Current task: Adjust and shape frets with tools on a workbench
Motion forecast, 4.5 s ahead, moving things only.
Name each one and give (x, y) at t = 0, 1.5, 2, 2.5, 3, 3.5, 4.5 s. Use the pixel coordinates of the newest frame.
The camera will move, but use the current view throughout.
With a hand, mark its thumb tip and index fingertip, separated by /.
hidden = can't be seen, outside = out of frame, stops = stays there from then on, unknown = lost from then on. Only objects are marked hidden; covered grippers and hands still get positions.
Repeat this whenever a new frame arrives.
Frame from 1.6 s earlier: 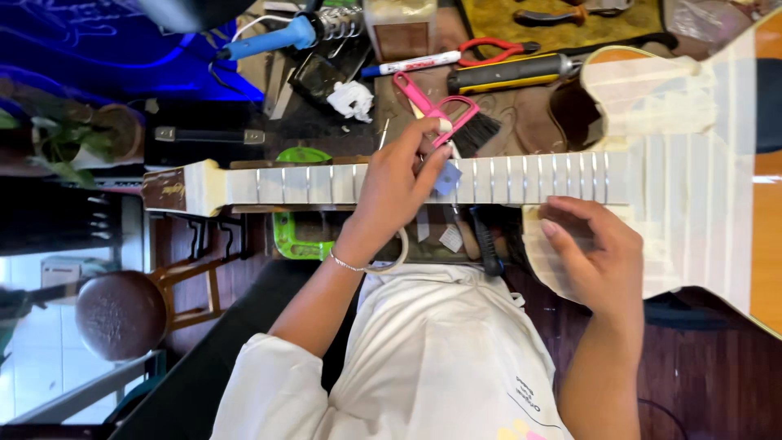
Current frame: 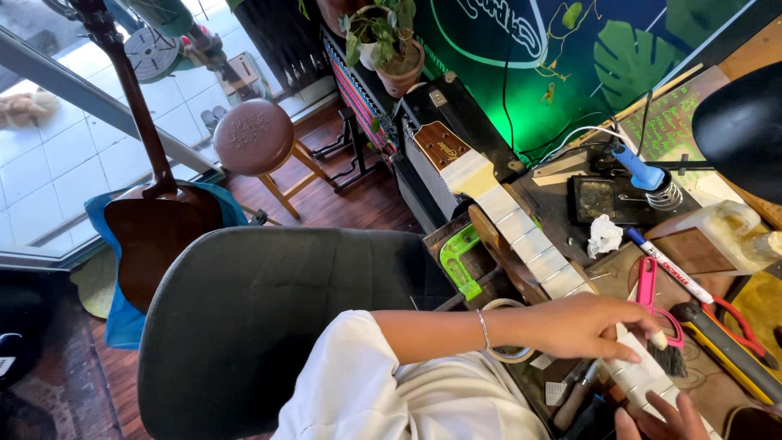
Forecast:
left hand: (635, 360)/(656, 339) (539, 194)/(547, 185) (542, 210)/(541, 205) (533, 230)/(539, 219) (526, 214)/(534, 191) (536, 201)/(539, 188) (541, 196)/(549, 194)
right hand: (619, 414)/(686, 399) (555, 214)/(562, 200) (689, 344)/(686, 333) (691, 342)/(687, 339) (691, 344)/(696, 338) (692, 347)/(698, 340) (684, 347)/(685, 342)

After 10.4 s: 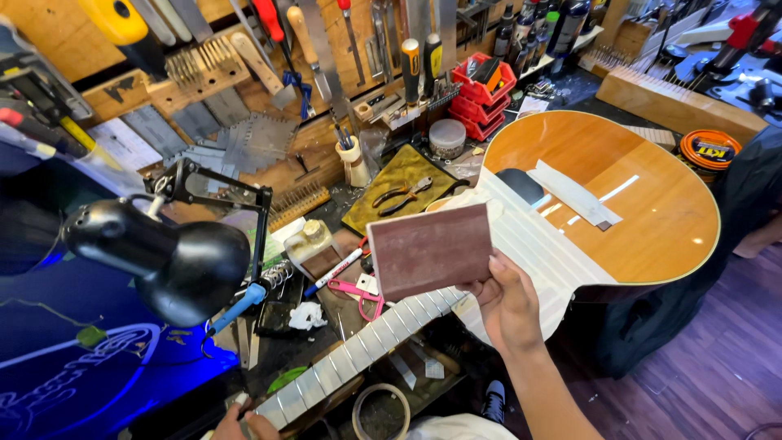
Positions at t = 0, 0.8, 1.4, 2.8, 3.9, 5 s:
pink hand brush with black bristles: (365, 298) (365, 298) (357, 298) (324, 275) (285, 336) (278, 372)
sanding block with reddish-brown sandpaper: (431, 251) (355, 433) (274, 358) (273, 340) (263, 354) (249, 350)
left hand: (247, 404)/(237, 402) (306, 405)/(341, 370) (217, 365)/(252, 335) (247, 350)/(256, 329) (244, 369)/(244, 348) (212, 398)/(234, 346)
right hand: (492, 261)/(469, 244) (361, 386)/(342, 366) (361, 300)/(359, 287) (334, 256)/(326, 247) (309, 335)/(291, 327) (304, 370)/(281, 364)

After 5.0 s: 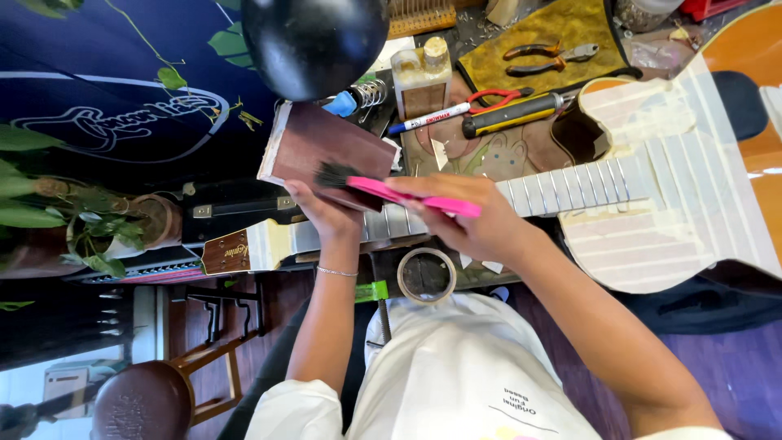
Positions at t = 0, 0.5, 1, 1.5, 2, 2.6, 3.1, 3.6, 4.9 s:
pink hand brush with black bristles: (389, 192) (416, 176) (402, 170) (422, 181) (420, 196) (456, 192) (462, 208) (588, 213) (565, 248)
sanding block with reddish-brown sandpaper: (330, 156) (304, 155) (335, 168) (359, 163) (384, 151) (397, 159) (414, 165) (449, 181) (442, 183)
left hand: (286, 188)/(314, 146) (256, 187)/(275, 146) (295, 198)/(319, 150) (311, 187)/(343, 142) (324, 161)/(373, 160) (351, 165)/(386, 128) (367, 178)/(407, 139) (478, 241)/(432, 139) (462, 221)/(419, 135)
right hand: (412, 203)/(389, 184) (432, 183)/(413, 170) (427, 186)/(408, 175) (442, 193)/(427, 183) (446, 212)/(423, 192) (478, 211)/(465, 205) (480, 218)/(464, 210) (627, 223)/(620, 199) (580, 258)/(564, 243)

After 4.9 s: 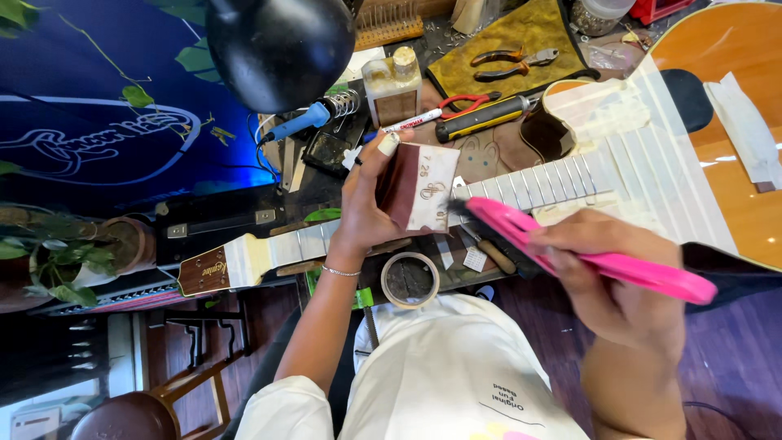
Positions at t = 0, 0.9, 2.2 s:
pink hand brush with black bristles: (538, 242) (433, 127) (443, 174)
sanding block with reddish-brown sandpaper: (418, 187) (441, 198) (493, 226)
left hand: (440, 223)/(393, 141) (459, 211)/(427, 142) (505, 296)/(488, 162)
right hand: (552, 251)/(537, 237) (444, 174)/(427, 145) (491, 308)/(565, 211)

